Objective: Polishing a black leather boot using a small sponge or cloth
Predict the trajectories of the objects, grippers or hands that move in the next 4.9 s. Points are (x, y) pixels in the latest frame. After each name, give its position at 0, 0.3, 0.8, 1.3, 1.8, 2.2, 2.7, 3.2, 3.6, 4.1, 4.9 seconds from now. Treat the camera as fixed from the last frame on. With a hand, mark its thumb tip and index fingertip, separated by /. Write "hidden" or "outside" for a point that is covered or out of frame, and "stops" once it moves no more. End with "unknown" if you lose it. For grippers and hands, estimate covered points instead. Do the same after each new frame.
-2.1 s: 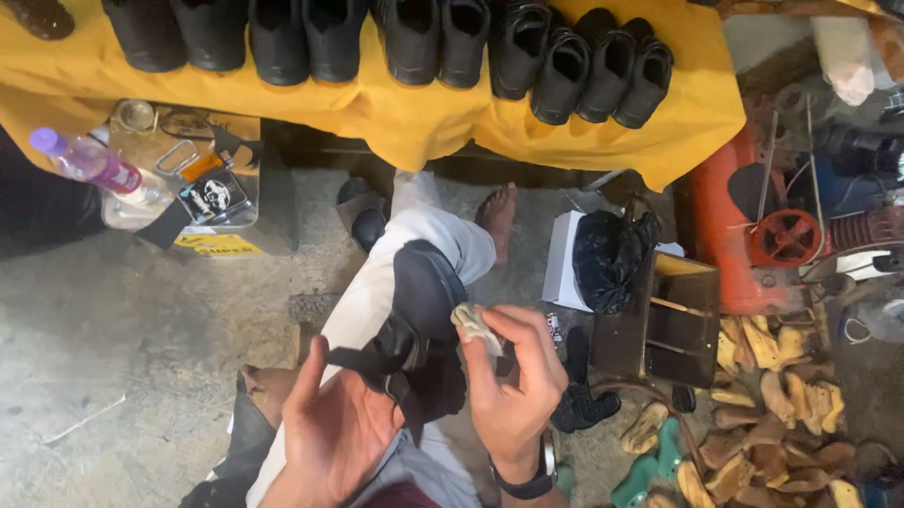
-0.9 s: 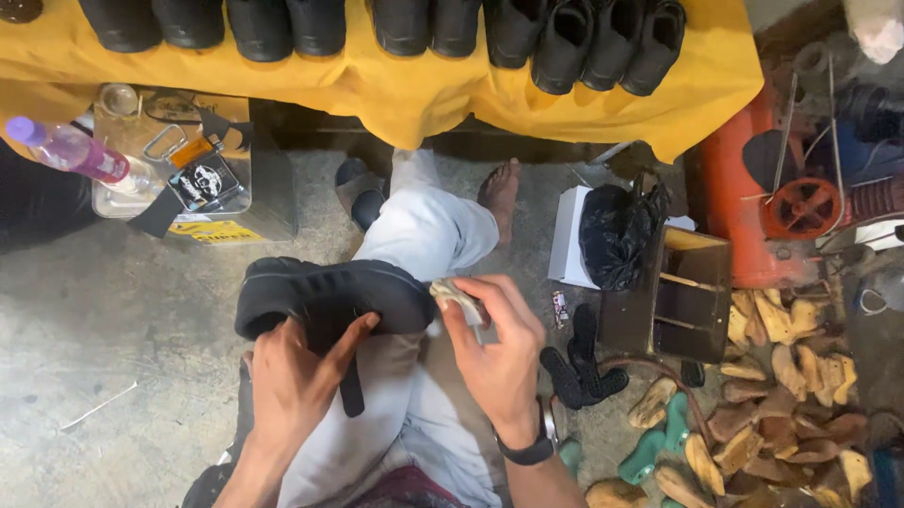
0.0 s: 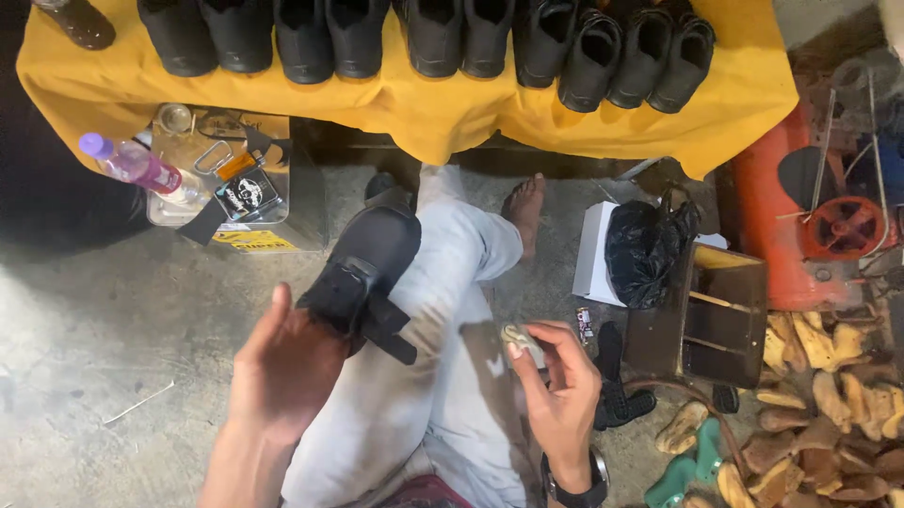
black leather shoe with straps: (362, 275) (391, 289) (419, 323) (419, 329) (418, 324) (423, 323) (428, 304) (405, 294) (419, 280) (429, 289) (434, 291)
small folded beige cloth: (523, 343) (523, 343) (494, 352) (476, 358) (480, 354) (479, 356) (492, 334) (429, 308) (439, 286) (451, 289) (466, 289)
left hand: (287, 287)/(360, 269) (346, 336)/(373, 324) (445, 355)/(407, 396) (451, 364)/(407, 409) (451, 357)/(418, 390) (445, 347)/(416, 370) (349, 330)/(428, 297) (284, 323)/(407, 291) (312, 277)/(423, 278) (327, 312)/(440, 286) (331, 298)/(440, 289)
right hand: (517, 347)/(520, 334) (516, 347)/(519, 334) (488, 353)/(490, 340) (469, 353)/(468, 336) (472, 348)/(473, 332) (472, 353)/(470, 334) (488, 336)/(492, 315) (439, 318)/(431, 295) (442, 290)/(437, 274) (446, 290)/(444, 277) (468, 291)/(463, 277)

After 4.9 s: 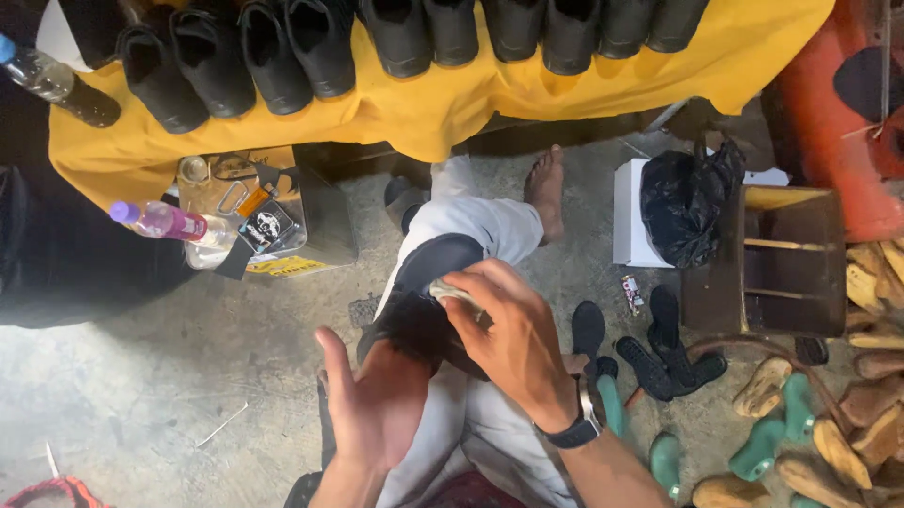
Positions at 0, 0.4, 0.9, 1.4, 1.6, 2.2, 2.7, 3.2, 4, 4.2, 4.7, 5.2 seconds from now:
black leather shoe with straps: (421, 299) (412, 290) (415, 287) (414, 287) (412, 284) (417, 282) (418, 285) (383, 284) (382, 284) (392, 282) (410, 287) (413, 293)
small folded beige cloth: (448, 292) (461, 290) (429, 300) (411, 320) (434, 305) (401, 337) (403, 335) (445, 382) (404, 358) (440, 331) (447, 289) (529, 313)
left hand: (317, 325)/(429, 295) (280, 295)/(393, 287) (285, 293)/(404, 279) (291, 281)/(409, 281) (287, 277)/(404, 277) (293, 280)/(402, 281) (297, 278)/(408, 278) (266, 294)/(367, 264) (265, 312)/(374, 272) (276, 321)/(375, 294) (291, 324)/(401, 289) (333, 317)/(404, 297)
right hand: (448, 295)/(444, 281) (452, 296)/(451, 281) (435, 302)/(426, 294) (412, 328)/(405, 310) (425, 312)/(424, 297) (411, 331)/(407, 328) (415, 323)/(411, 325) (447, 387)/(433, 366) (411, 363)/(403, 348) (443, 349)/(442, 324) (445, 297)/(440, 283) (523, 325)/(532, 299)

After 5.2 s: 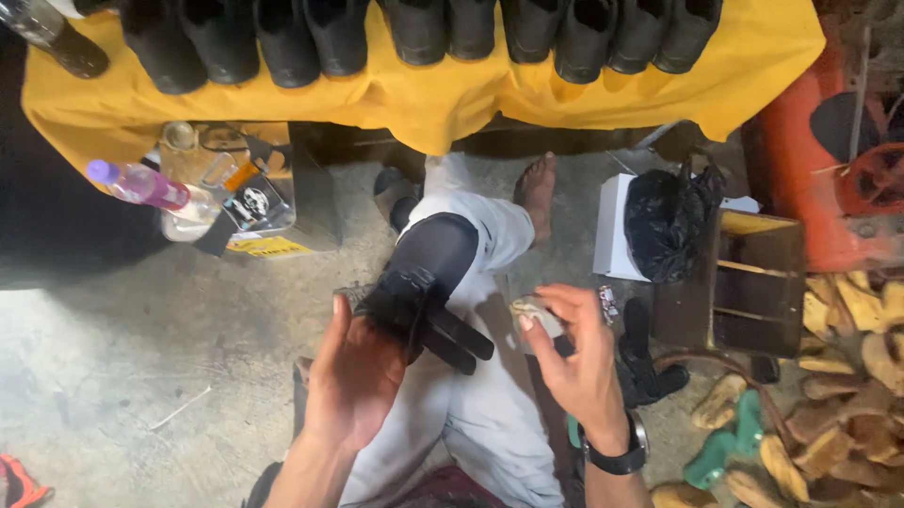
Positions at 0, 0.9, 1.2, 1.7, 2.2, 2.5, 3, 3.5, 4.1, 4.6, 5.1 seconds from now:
black leather shoe with straps: (421, 282) (433, 294) (432, 299) (442, 323) (445, 322) (442, 324) (443, 325) (445, 328) (427, 317) (413, 289) (434, 302)
small folded beige cloth: (534, 313) (508, 349) (519, 357) (512, 367) (521, 365) (510, 355) (511, 353) (512, 353) (494, 366) (500, 359) (486, 363)
left hand: (338, 299)/(410, 285) (358, 298)/(419, 274) (387, 313)/(426, 306) (456, 366)/(456, 376) (427, 352)/(436, 375) (403, 343)/(478, 331) (414, 346)/(454, 371) (436, 348)/(427, 389) (421, 319)/(421, 349) (422, 317)/(415, 315) (405, 319)/(426, 319)
right hand: (527, 324)/(538, 300) (506, 359)/(491, 345) (503, 367)/(496, 355) (487, 366)/(485, 352) (488, 357)/(491, 359) (479, 346)/(480, 345) (480, 350)/(475, 347) (482, 352)/(477, 349) (449, 356)/(456, 348) (461, 350)/(468, 340) (449, 367)/(440, 351)

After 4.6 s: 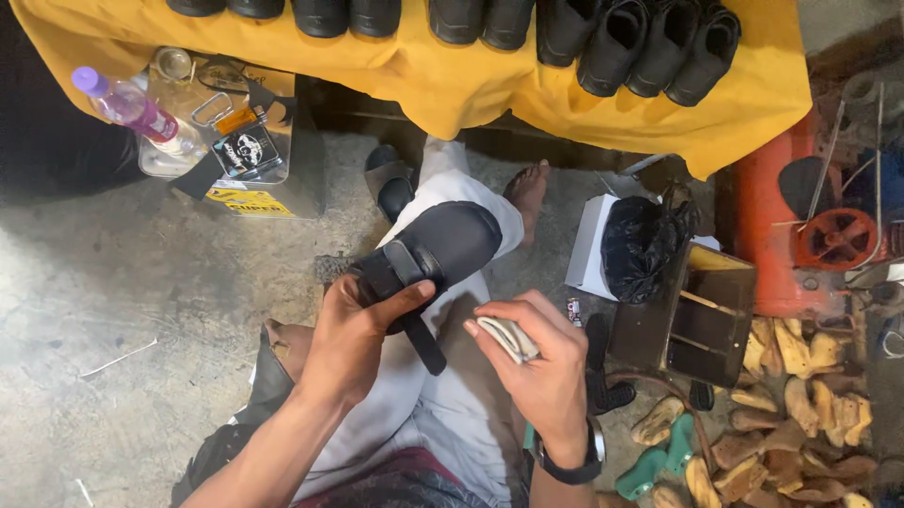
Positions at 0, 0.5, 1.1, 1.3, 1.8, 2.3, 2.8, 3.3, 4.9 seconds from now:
black leather shoe with straps: (427, 258) (443, 275) (445, 289) (447, 292) (441, 284) (423, 275) (417, 280) (420, 290) (363, 356)
small folded beige cloth: (507, 337) (490, 340) (486, 340) (486, 338) (489, 327) (432, 261) (436, 279) (451, 323) (416, 362)
left hand: (431, 287)/(424, 285) (409, 288)/(428, 293) (420, 313)/(433, 318) (425, 323)/(425, 333) (414, 283)/(401, 319) (365, 305)/(369, 297) (346, 302)/(394, 329) (347, 330)/(423, 326) (272, 359)/(420, 368)
right hand: (469, 324)/(478, 315) (453, 339)/(447, 322) (447, 334)/(455, 326) (445, 331)/(454, 322) (459, 331)/(460, 292) (434, 271)/(433, 245) (442, 286)/(438, 272) (458, 331)/(453, 314) (407, 363)/(414, 355)

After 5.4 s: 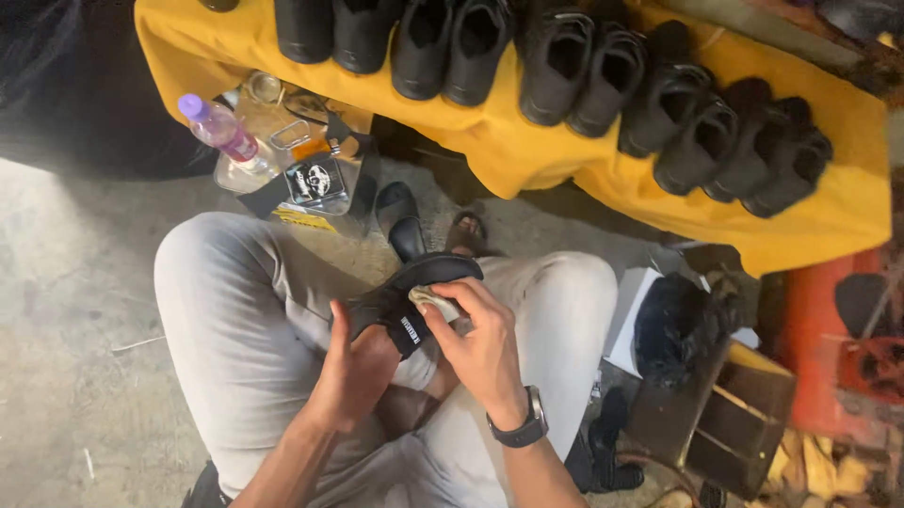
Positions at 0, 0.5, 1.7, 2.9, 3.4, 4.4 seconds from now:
black leather shoe with straps: (405, 296) (392, 292) (376, 280) (421, 290) (414, 289) (418, 273)
small folded beige cloth: (431, 299) (412, 272) (399, 287) (427, 307) stops
left hand: (332, 306)/(377, 342) (370, 345)/(368, 349) (280, 259)/(373, 302) (328, 274)/(422, 286) (321, 279)/(419, 279) (307, 272)/(404, 273)
right hand: (427, 304)/(431, 297) (411, 275)/(411, 270) (397, 291)/(398, 278) (424, 310)/(425, 296) (424, 309)/(421, 296) (428, 306)/(428, 292)

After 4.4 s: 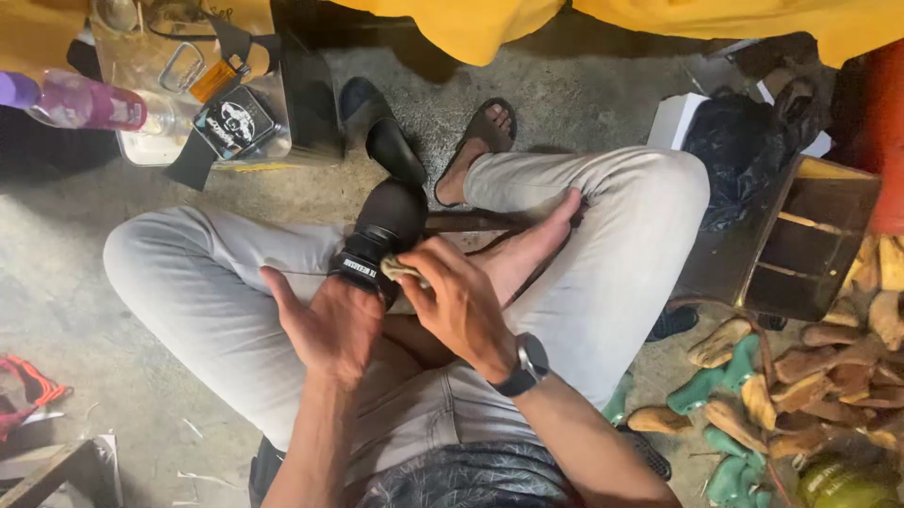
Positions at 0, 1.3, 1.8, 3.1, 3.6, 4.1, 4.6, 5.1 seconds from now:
black leather shoe with straps: (381, 240) (415, 252) (396, 231) (361, 227) (340, 224) (367, 264) (321, 279) (361, 262)
small folded beige cloth: (401, 270) (409, 274) (401, 287) (389, 320) (406, 317) (466, 191) (387, 214) (441, 191)
left hand: (252, 267)/(362, 245) (413, 308)/(407, 320) (299, 277)/(355, 321) (240, 275)/(339, 235) (228, 282)/(325, 231) (384, 365)/(408, 310) (421, 334)/(385, 346) (467, 322)/(408, 326)
right hand: (401, 275)/(397, 259) (407, 278)/(404, 265) (400, 287)/(398, 275) (396, 321)/(383, 309) (414, 319)/(411, 301) (459, 215)/(463, 197) (387, 220)/(387, 202) (439, 208)/(438, 187)

